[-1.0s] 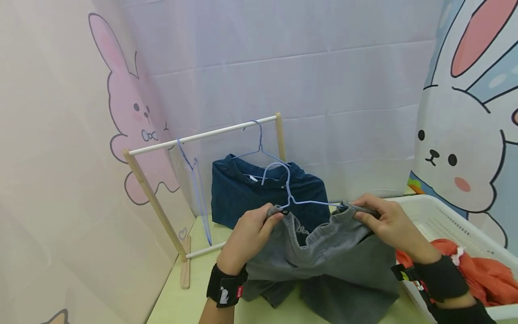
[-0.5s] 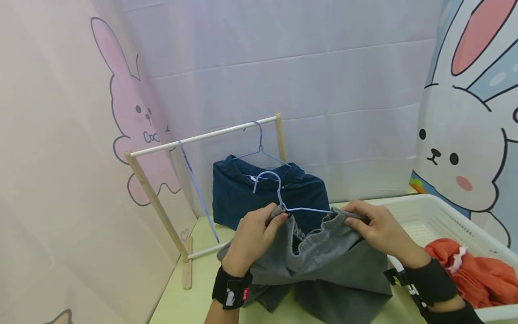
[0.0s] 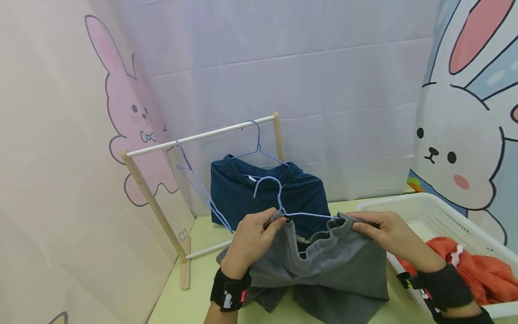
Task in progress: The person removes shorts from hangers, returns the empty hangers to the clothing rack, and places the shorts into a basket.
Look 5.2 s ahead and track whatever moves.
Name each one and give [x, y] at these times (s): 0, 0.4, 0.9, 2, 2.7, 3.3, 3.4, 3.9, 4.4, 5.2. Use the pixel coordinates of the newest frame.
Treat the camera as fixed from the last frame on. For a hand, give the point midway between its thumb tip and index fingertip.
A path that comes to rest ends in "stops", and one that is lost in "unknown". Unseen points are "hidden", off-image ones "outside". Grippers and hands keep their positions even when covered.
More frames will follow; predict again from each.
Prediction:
gray shorts: [324, 270] [324, 273] [322, 264] [322, 276] [322, 278] [320, 277] [320, 277] [319, 280] [317, 278] [327, 284]
light blue wire hanger: [287, 221] [286, 222] [272, 219] [283, 219] [287, 221] [327, 211] [335, 209] [365, 199] [378, 176] [299, 156]
left hand: [276, 225] [276, 228] [268, 226] [276, 227] [278, 228] [274, 230] [275, 230] [279, 231] [281, 232] [318, 242]
right hand: [347, 221] [366, 224] [380, 229] [357, 207] [349, 219] [395, 202] [403, 199] [445, 187] [460, 173] [371, 160]

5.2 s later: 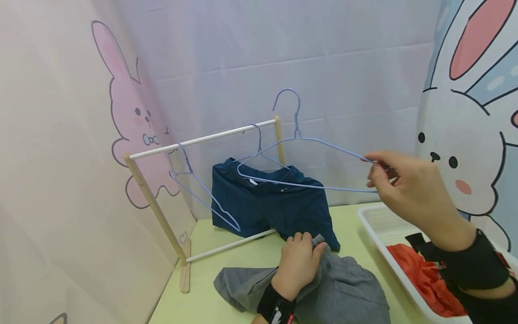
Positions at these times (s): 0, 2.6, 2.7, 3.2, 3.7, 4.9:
gray shorts: [328, 288] [274, 285] [271, 284] [288, 283] [286, 286] [319, 279]
light blue wire hanger: [299, 159] [230, 180] stops
left hand: [318, 245] [330, 274] [328, 271] [279, 277] [258, 284] [312, 284]
right hand: [371, 163] [294, 209] [302, 221] [319, 270] [337, 282] [328, 281]

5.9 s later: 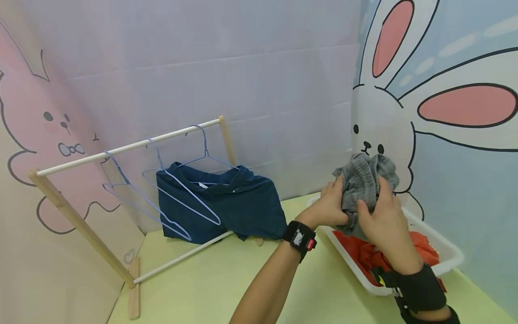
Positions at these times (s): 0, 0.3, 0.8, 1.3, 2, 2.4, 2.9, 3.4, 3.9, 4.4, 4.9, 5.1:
gray shorts: [363, 187] [369, 197] [363, 228] [359, 224] [347, 228] stops
dark blue shorts: [220, 203] [220, 203] [220, 203] [220, 203] [220, 203] [220, 203] [220, 203] [218, 201] [214, 200] [213, 200] [218, 196] [232, 198]
blue notched wire hanger: [207, 167] [207, 167] [207, 167] [207, 167] [207, 167] [207, 167] [207, 167] [207, 167] [204, 168] [202, 169] [211, 162] [220, 164]
left hand: [344, 195] [352, 204] [367, 221] [368, 224] [321, 199] [288, 201] [269, 206] [264, 211] [263, 208] [254, 214] [266, 210] [280, 210]
right hand: [369, 188] [371, 199] [368, 224] [371, 230] [346, 191] [305, 178] [272, 169] [249, 175] [240, 182] [236, 188] [249, 180] [262, 180]

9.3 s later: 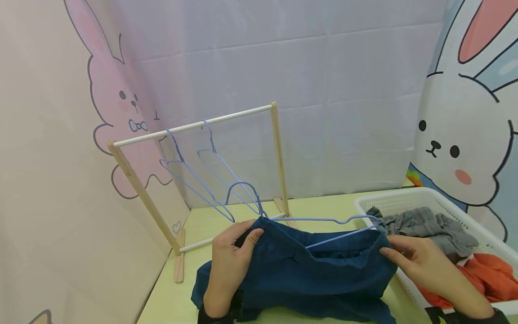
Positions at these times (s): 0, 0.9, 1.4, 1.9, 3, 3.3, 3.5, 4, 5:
dark blue shorts: [301, 274] [293, 283] [292, 282] [296, 284] [298, 286] [299, 288] [300, 289] [304, 295] [301, 290]
blue notched wire hanger: [267, 229] [276, 234] [284, 233] [321, 230] [367, 194] [380, 184] [352, 175] [292, 160] [255, 159]
left hand: [262, 227] [271, 230] [270, 231] [273, 237] [266, 238] [273, 244] [278, 250] [293, 280] [299, 298]
right hand: [379, 250] [337, 232] [351, 237] [393, 234] unknown

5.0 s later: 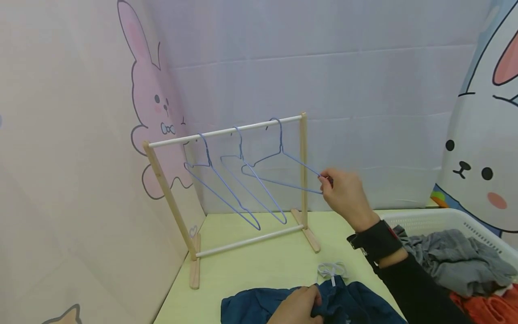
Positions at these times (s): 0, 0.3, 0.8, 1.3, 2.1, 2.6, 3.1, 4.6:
dark blue shorts: [324, 305] [323, 305] [323, 305] [327, 307] [312, 308] [312, 309] [326, 310] hidden
left hand: [321, 313] [321, 314] [321, 315] [325, 318] [297, 308] [290, 304] [308, 300] unknown
right hand: [319, 179] [318, 185] [320, 193] [359, 209] [349, 289] [349, 300] [341, 296] unknown

